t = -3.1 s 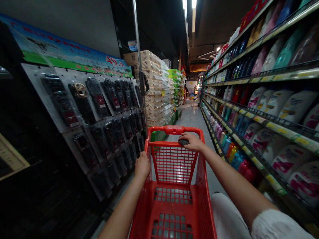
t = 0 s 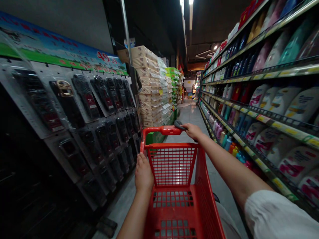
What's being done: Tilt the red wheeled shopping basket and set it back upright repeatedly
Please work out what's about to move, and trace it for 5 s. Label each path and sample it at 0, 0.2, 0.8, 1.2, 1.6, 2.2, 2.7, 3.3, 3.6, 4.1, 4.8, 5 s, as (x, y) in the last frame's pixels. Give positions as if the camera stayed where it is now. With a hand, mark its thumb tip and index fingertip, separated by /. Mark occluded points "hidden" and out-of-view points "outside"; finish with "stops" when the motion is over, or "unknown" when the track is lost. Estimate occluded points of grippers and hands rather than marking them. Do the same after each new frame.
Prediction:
gray and yellow cleaning cloth: (180, 125) (174, 125) (148, 132) (144, 135) (151, 142) (174, 127) (151, 129) (175, 134) (184, 134) (193, 131) (201, 138) (203, 150)
left hand: (142, 167)/(142, 154) (143, 168)/(143, 154) (142, 172)/(144, 155) (143, 171)/(144, 155) (146, 164)/(142, 154) (151, 163)/(142, 154) (150, 165)/(142, 155) (149, 166)/(144, 153) (150, 165)/(145, 152) stops
right hand: (186, 130)/(180, 126) (177, 128)/(175, 127) (148, 132)/(144, 131) (149, 142)/(143, 137) (155, 149)/(148, 144) (179, 129)/(175, 126) (151, 134)/(145, 131) (178, 140)/(174, 140) (190, 137)/(183, 139) (199, 134)/(192, 136) (206, 143)/(205, 144) (207, 159)/(206, 161)

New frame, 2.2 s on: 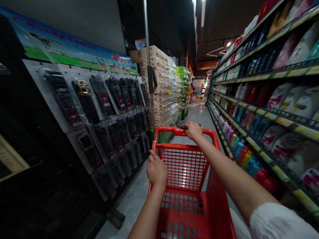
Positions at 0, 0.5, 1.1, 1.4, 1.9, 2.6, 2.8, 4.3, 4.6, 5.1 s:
gray and yellow cleaning cloth: (182, 125) (160, 126) (184, 133) (193, 133) (202, 131) (212, 138) (213, 152) (163, 129) (161, 136) (182, 142)
right hand: (188, 128)/(184, 125) (160, 131)/(154, 129) (187, 139)/(182, 139) (200, 137)/(192, 138) (209, 134)/(202, 136) (217, 144)/(216, 146) (218, 161)/(216, 163) (158, 129)/(156, 130) (160, 137)/(157, 136) (186, 146)/(182, 144)

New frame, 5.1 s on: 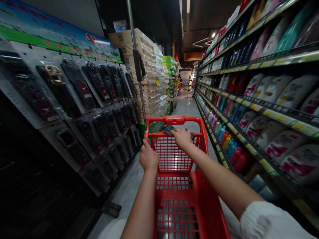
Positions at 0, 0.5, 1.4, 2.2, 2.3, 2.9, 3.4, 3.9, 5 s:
gray and yellow cleaning cloth: (172, 131) (170, 138) (180, 130) (184, 139) (170, 139) (195, 141) (190, 153) (189, 152) (163, 162)
right hand: (176, 134)/(172, 133) (161, 133)/(160, 133) (179, 144)/(177, 133) (177, 147)/(181, 138) (166, 149)/(165, 140) (189, 149)/(190, 143) (183, 154)/(189, 150) (183, 157)/(185, 152) (159, 169)/(156, 168)

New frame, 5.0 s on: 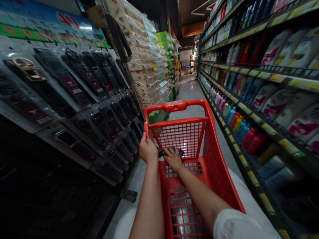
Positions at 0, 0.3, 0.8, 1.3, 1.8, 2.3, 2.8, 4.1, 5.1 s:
gray and yellow cleaning cloth: (169, 152) (169, 152) (172, 152) (177, 130) (192, 125) (192, 151) (176, 157) (159, 135) (145, 127)
left hand: (147, 140)/(145, 132) (148, 139)/(145, 133) (149, 139)/(145, 132) (149, 139)/(145, 132) (149, 138)/(144, 132) (150, 138)/(145, 131) (150, 139)/(145, 132) (149, 140)/(144, 133) (137, 137)/(145, 135)
right hand: (166, 159)/(163, 158) (171, 156)/(168, 155) (178, 157)/(171, 153) (183, 136)/(178, 130) (194, 134)/(197, 125) (190, 157)/(195, 152) (172, 152)/(171, 148) (157, 142)/(154, 133) (146, 130)/(146, 119)

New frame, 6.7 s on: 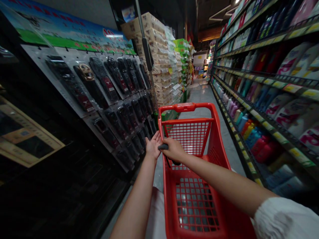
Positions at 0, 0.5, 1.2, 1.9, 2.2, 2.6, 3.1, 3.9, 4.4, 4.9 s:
gray and yellow cleaning cloth: (164, 148) (168, 160) (167, 147) (167, 151) (169, 160) (166, 133) (168, 144) (166, 145) (169, 160) hidden
left hand: (146, 137)/(159, 130) (146, 135)/(159, 129) (150, 134)/(159, 131) (150, 135)/(160, 131) (151, 134)/(160, 131) stops
right hand: (161, 149)/(161, 147) (164, 160)/(165, 156) (164, 148)/(164, 144) (166, 156)/(164, 147) (167, 158)/(165, 155) (164, 136)/(165, 129) (166, 143)/(168, 140) (163, 150)/(166, 139) (166, 168)/(169, 154) unknown

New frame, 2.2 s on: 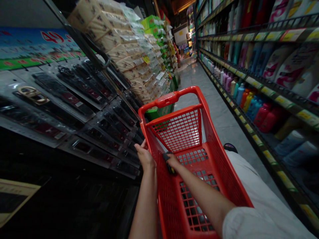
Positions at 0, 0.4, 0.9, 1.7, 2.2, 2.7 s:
gray and yellow cleaning cloth: (168, 161) (154, 137) (161, 145) (157, 150) (163, 167) hidden
right hand: (165, 159)/(162, 157) (152, 141)/(151, 133) (158, 146)/(160, 141) (154, 157)/(155, 144) (161, 178)/(162, 159) unknown

